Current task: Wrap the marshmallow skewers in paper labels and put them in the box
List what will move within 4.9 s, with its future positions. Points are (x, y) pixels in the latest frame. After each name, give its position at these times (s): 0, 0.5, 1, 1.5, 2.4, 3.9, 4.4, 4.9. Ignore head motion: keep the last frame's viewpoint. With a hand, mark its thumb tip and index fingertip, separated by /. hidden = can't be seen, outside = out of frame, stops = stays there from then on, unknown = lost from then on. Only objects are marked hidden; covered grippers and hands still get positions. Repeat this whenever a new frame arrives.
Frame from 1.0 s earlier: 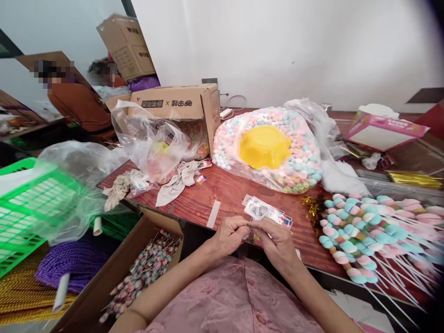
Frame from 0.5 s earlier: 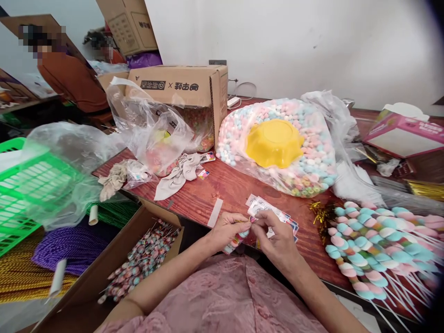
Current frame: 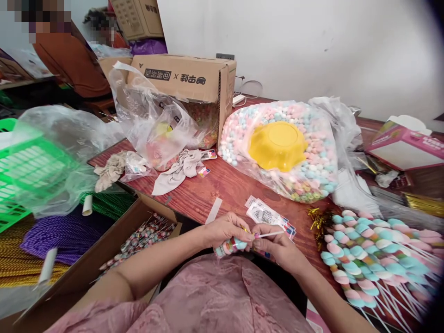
wrapped marshmallow skewer: (236, 245) (229, 286) (236, 275) (255, 255) (197, 224) hidden hidden hidden
clear printed wrapper: hidden hidden hidden hidden hidden (268, 213) (276, 216) (272, 223)
left hand: (257, 240)/(251, 245) (251, 302)/(249, 298) (232, 287)/(230, 276) (273, 243)/(276, 240) (193, 236)/(206, 208) (268, 230)/(270, 230) (267, 215)/(266, 219) (264, 218)/(262, 223)
right hand: (251, 240)/(251, 247) (258, 292)/(243, 291) (253, 284)/(251, 291) (262, 254)/(261, 265) (229, 249)/(226, 244) (439, 279)/(422, 283) unknown

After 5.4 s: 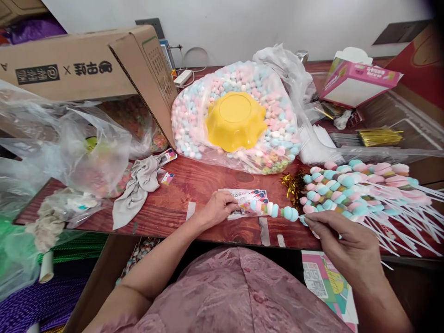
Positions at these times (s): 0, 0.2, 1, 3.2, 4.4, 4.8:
pastel marshmallow skewer: (277, 211) (277, 209) (274, 215) (253, 219) (244, 217) (246, 214)
clear printed wrapper: (243, 206) (241, 206) (243, 210) (237, 219) (229, 215) (231, 213)
left hand: (239, 207)/(240, 211) (240, 207)/(238, 210) (241, 210)/(240, 212) (258, 236)/(251, 220) (230, 231)/(224, 219) (236, 215)/(227, 212)
right hand: (309, 222)/(305, 219) (310, 220)/(305, 218) (307, 222)/(301, 219) (284, 221)/(272, 223) (278, 222)/(269, 224) (275, 214)/(271, 216)

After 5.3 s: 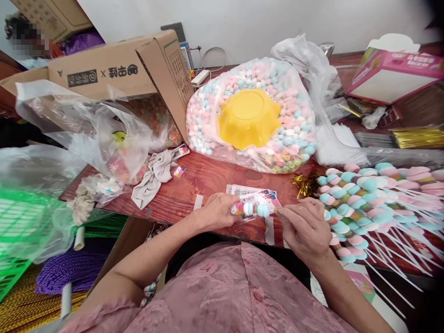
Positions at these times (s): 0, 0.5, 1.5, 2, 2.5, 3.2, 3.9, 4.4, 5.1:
pastel marshmallow skewer: (251, 209) (250, 207) (233, 185) (229, 183) (221, 191) (222, 192) (222, 191) (225, 192) (221, 198)
clear printed wrapper: (237, 208) (240, 210) (220, 168) (214, 174) (212, 178) (210, 182) (208, 178) (212, 184) (206, 184)
left hand: (241, 218)/(236, 212) (243, 222)/(249, 203) (222, 150)/(232, 161) (199, 154)/(214, 171) (207, 159)/(219, 175) (206, 165)/(214, 177) (198, 166)/(220, 180) (202, 164)/(210, 175) (215, 174)/(218, 188)
right hand: (281, 214)/(276, 214) (273, 207)/(270, 206) (256, 208)/(250, 202) (250, 203)/(247, 204) (242, 215)/(232, 210) (246, 215)/(236, 207) (243, 213)/(237, 210) (250, 211)/(244, 205) (237, 217)/(233, 220)

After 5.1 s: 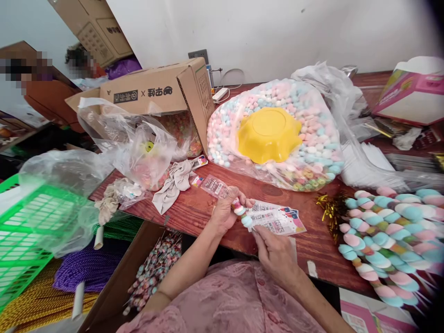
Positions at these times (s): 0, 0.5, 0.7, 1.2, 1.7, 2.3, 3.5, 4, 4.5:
pastel marshmallow skewer: (241, 212) (239, 210) (240, 212) (244, 211) (242, 212) (242, 202) (247, 205) (244, 205) (242, 208)
clear printed wrapper: (228, 196) (224, 195) (229, 196) (231, 196) (233, 195) (235, 191) (240, 189) (233, 196) (234, 199)
left hand: (238, 188)/(239, 201) (226, 187)/(235, 198) (231, 187)/(239, 200) (235, 187)/(241, 202) (233, 185)/(246, 206) (223, 170)/(237, 175) (248, 196)/(252, 201) (227, 180)/(233, 191) (224, 183)/(238, 196)
right hand: (257, 234)/(252, 236) (254, 231)/(255, 244) (253, 233)/(253, 247) (257, 231)/(255, 240) (249, 232)/(253, 246) (255, 226)/(251, 235) (253, 219)/(253, 232) (259, 221)/(255, 226) (260, 220)/(254, 226)

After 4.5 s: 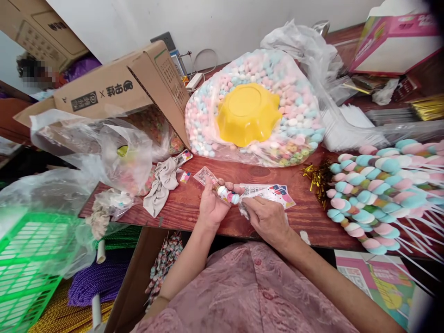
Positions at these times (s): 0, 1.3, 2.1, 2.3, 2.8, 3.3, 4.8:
pastel marshmallow skewer: (229, 195) (228, 198) (226, 194) (224, 190) (244, 221) (254, 221) (271, 165)
clear printed wrapper: (219, 188) (220, 190) (221, 188) (220, 186) (244, 221) (247, 215) (272, 159)
left hand: (208, 174)/(222, 185) (230, 186)/(235, 195) (239, 195)/(250, 206) (239, 195)/(243, 206) (248, 234)/(238, 248) (244, 230)/(248, 231) (274, 177)/(276, 180)
right hand: (249, 203)/(245, 210) (242, 208)/(239, 213) (241, 214)/(238, 221) (249, 211)/(241, 212) (249, 221)/(244, 217) (257, 237)/(233, 199) (287, 183)/(282, 187)

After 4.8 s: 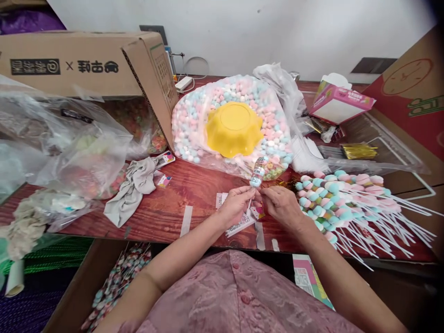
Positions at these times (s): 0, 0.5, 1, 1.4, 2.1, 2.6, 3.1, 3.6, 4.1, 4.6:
pastel marshmallow skewer: (256, 179) (245, 177) (259, 184) (234, 182) (230, 194) (244, 206) (226, 195) (224, 197) (228, 202) (230, 198)
clear printed wrapper: (257, 174) (246, 171) (260, 179) (234, 177) (232, 189) (247, 200) (226, 189) (225, 190) (230, 195) (232, 193)
gold twist tie: hidden (262, 195) (248, 191) (240, 199) (233, 206) (238, 219) (232, 206) (228, 210) (235, 219) (234, 218)
left hand: (259, 190)/(259, 193) (252, 188)/(251, 191) (262, 200)/(263, 204) (239, 197)/(240, 200) (230, 209)/(231, 215) (244, 220)/(242, 225) (229, 210)/(231, 214) (225, 211)/(228, 216) (228, 215)/(230, 221) (229, 212)/(230, 220)
right hand: (265, 196)/(260, 199) (266, 194)/(257, 195) (267, 189)/(268, 178) (246, 194)/(246, 185) (241, 217)/(235, 211) (249, 227)/(236, 226) (237, 204)/(239, 198) (232, 213)/(227, 212) (236, 222)/(233, 216) (239, 221)/(238, 225)

